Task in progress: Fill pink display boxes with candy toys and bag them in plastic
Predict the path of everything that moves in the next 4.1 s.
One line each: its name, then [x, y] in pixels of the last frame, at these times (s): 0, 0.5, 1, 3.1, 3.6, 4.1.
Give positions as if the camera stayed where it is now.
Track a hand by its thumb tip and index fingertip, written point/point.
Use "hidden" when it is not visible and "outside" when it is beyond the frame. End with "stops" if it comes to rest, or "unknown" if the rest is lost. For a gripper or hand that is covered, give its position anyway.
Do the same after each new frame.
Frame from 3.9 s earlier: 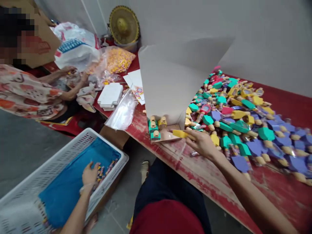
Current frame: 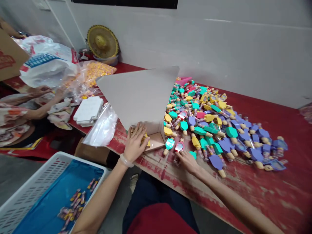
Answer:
red shovel candy toy: [179, 148] [179, 148] [160, 132] hidden hidden [152, 129]
left hand: [147, 138]/[147, 128] [147, 139]/[147, 128] [145, 138]/[146, 128] outside unknown
right hand: [181, 155]/[177, 150] [174, 144]/[179, 144] [159, 134]/[167, 131] unknown

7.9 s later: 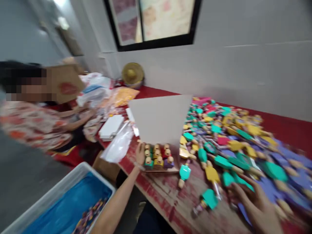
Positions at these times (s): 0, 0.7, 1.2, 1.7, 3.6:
red shovel candy toy: [223, 140] [223, 140] [217, 153] [207, 175] [178, 151]
left hand: [145, 142]/[146, 145] [167, 159]/[171, 149] [165, 158]/[171, 147] [195, 174]/[203, 160] [127, 162]/[126, 155]
right hand: [239, 184]/[240, 177] [235, 152]/[234, 152] unknown

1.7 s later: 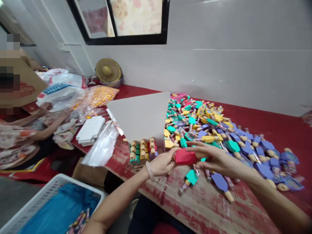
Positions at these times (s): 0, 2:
red shovel candy toy: [185, 157] [162, 143]
left hand: [177, 158]/[181, 145] [112, 163]/[111, 157]
right hand: [190, 156]/[183, 147] [167, 146]/[168, 143]

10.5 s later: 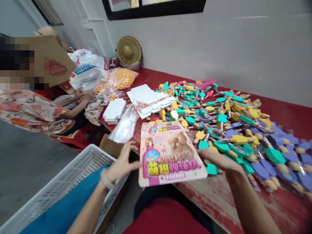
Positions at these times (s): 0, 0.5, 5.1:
pink cardboard display box: [168, 151] [162, 133] [185, 186]
left hand: [141, 155]/[140, 150] [147, 145]/[148, 145] [166, 127]/[163, 136]
right hand: [195, 150]/[188, 156] [181, 144]/[179, 144] [231, 154]/[223, 160]

